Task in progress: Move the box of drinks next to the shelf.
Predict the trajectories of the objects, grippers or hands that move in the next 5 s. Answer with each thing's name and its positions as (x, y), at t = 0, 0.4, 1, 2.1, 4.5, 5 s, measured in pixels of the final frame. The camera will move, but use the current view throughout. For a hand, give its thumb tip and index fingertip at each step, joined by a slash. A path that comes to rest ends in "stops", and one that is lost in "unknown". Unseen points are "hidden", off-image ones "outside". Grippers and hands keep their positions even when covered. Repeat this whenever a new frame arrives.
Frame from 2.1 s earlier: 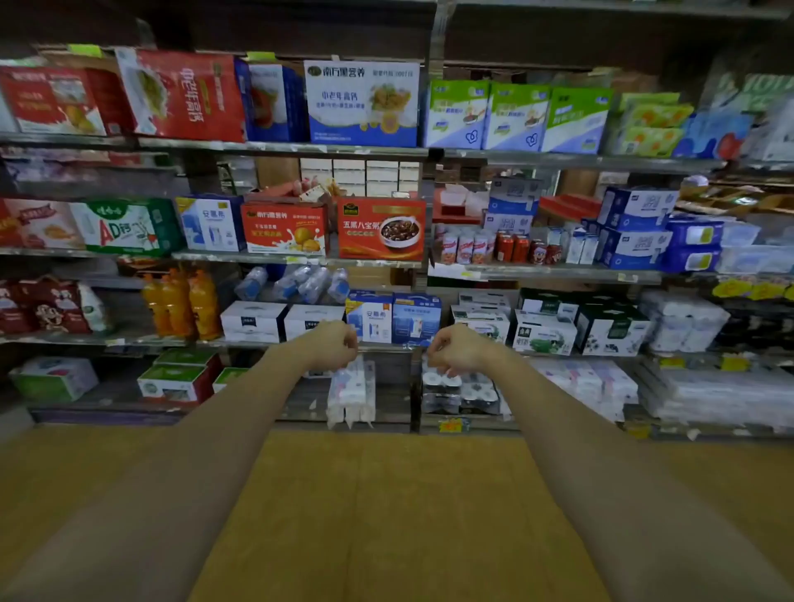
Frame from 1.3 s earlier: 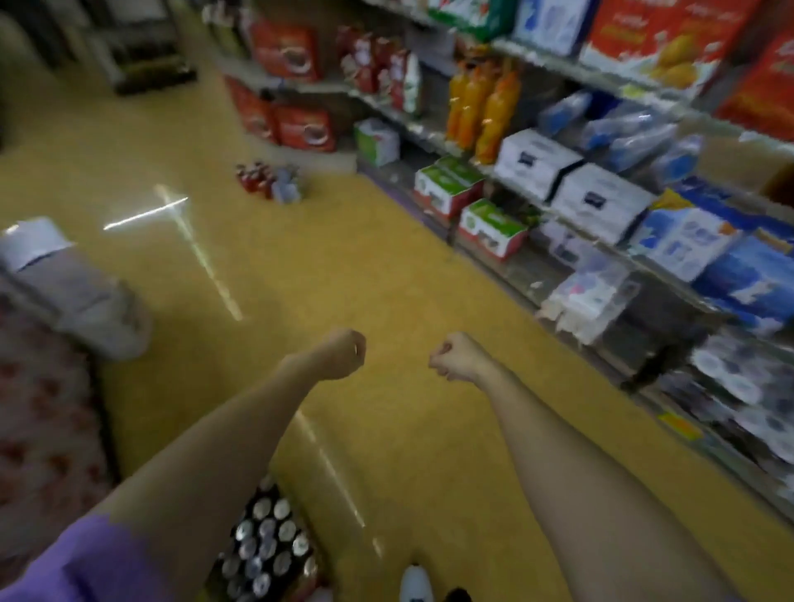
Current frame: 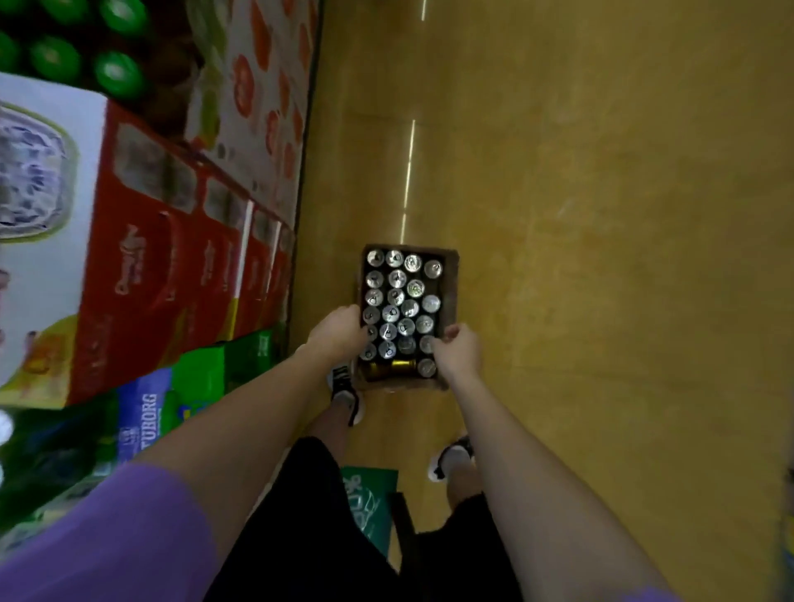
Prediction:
cardboard box of canned drinks: (407, 317) (407, 317) (406, 312) (402, 318) (586, 10) outside
left hand: (365, 324)/(361, 326) (380, 326)/(373, 324) (365, 316)/(356, 313) (360, 313)/(351, 326) outside outside
right hand: (430, 338)/(442, 336) (441, 324)/(449, 320) (443, 312)/(458, 304) (451, 321)/(455, 333) outside/(751, 8) outside

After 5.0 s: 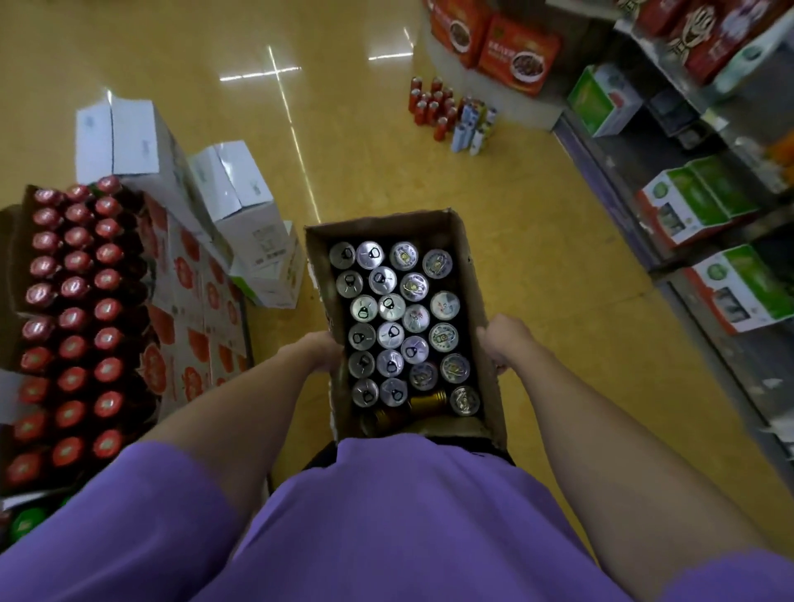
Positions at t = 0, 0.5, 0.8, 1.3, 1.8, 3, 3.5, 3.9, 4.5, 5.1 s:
cardboard box of canned drinks: (402, 329) (422, 211) (415, 186) (369, 130) (340, 70) outside outside outside outside outside
left hand: (349, 353)/(341, 351) (376, 220)/(369, 220) unknown
right hand: (485, 331)/(492, 347) (484, 227)/(485, 239) (475, 200)/(474, 205) (427, 143)/(429, 148) (401, 90)/(398, 92) (401, 5)/(404, 6) outside outside outside outside

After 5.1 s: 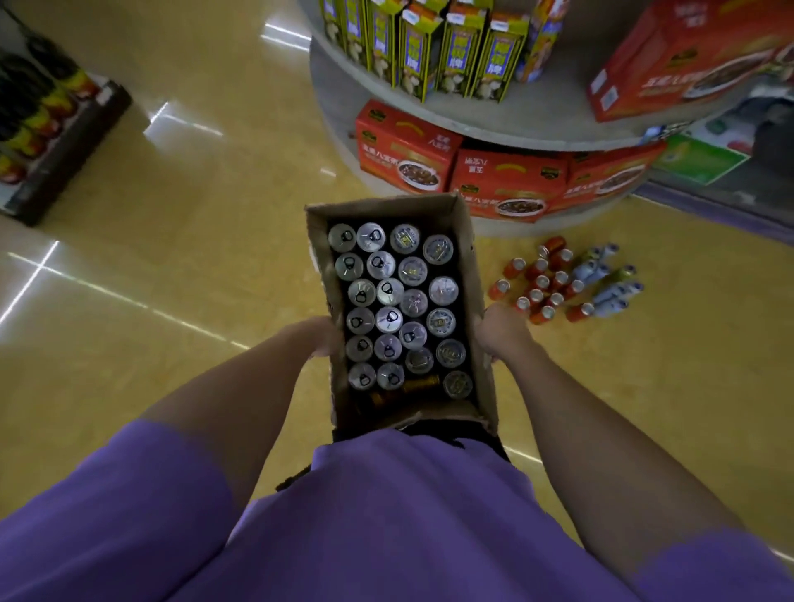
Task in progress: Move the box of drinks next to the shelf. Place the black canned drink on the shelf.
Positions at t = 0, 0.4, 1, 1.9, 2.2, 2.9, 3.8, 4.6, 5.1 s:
cardboard box of canned drinks: (399, 313) (392, 256) (392, 206) (396, 197) (416, 224) (446, 248) stops
black and yellow drink can: (390, 376) (390, 376) (390, 376) (390, 376) (390, 376) (390, 376) (390, 376) (390, 376) (419, 284)
left hand: (323, 343)/(325, 340) (313, 267)/(314, 269) (332, 208)/(330, 216) unknown
right hand: (484, 321)/(486, 334) (459, 282)/(456, 292) (447, 245)/(451, 255) (436, 228)/(432, 236) (448, 258)/(445, 266) (471, 271)/(475, 279) (448, 266)/(451, 272) (416, 284)/(423, 282) (416, 288)/(425, 286)

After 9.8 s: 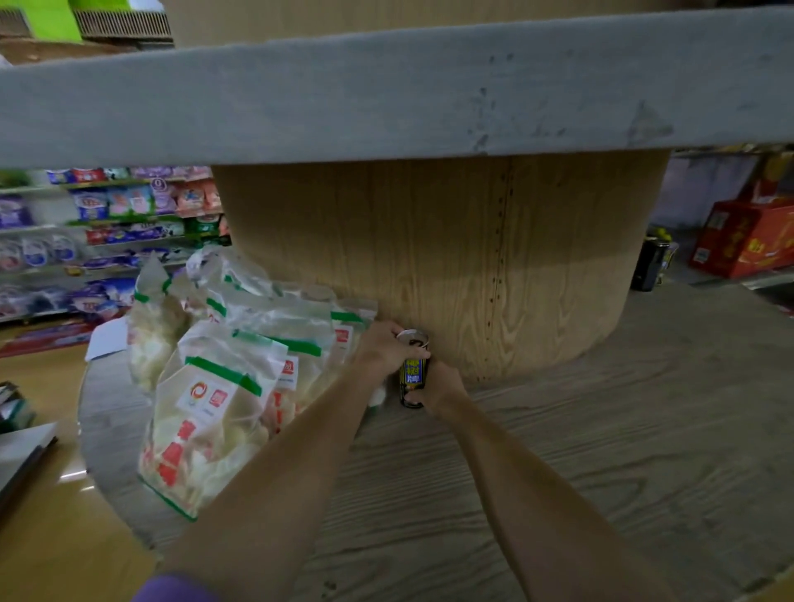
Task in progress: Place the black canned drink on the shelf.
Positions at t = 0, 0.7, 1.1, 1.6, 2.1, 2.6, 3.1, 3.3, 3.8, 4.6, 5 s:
left hand: (430, 355)/(408, 341) (433, 343)/(422, 338) (616, 419)/(630, 424) outside outside outside outside outside outside outside outside
right hand: (403, 399)/(420, 374) (430, 401)/(449, 371) (654, 439)/(660, 424) outside outside outside outside outside outside outside outside

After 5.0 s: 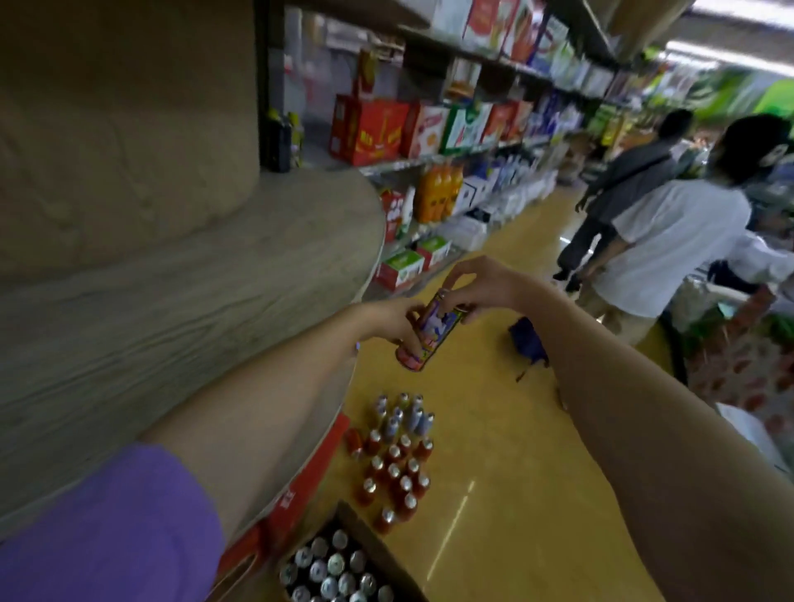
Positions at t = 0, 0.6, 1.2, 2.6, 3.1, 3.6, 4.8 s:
black and yellow drink can: (429, 330) (392, 256) (175, 224) outside outside outside outside
left hand: (420, 358)/(432, 331) (396, 289)/(394, 253) (237, 269)/(214, 234) outside outside outside outside
right hand: (438, 314)/(443, 296) (378, 200)/(387, 205) (97, 124)/(194, 141) outside outside outside outside

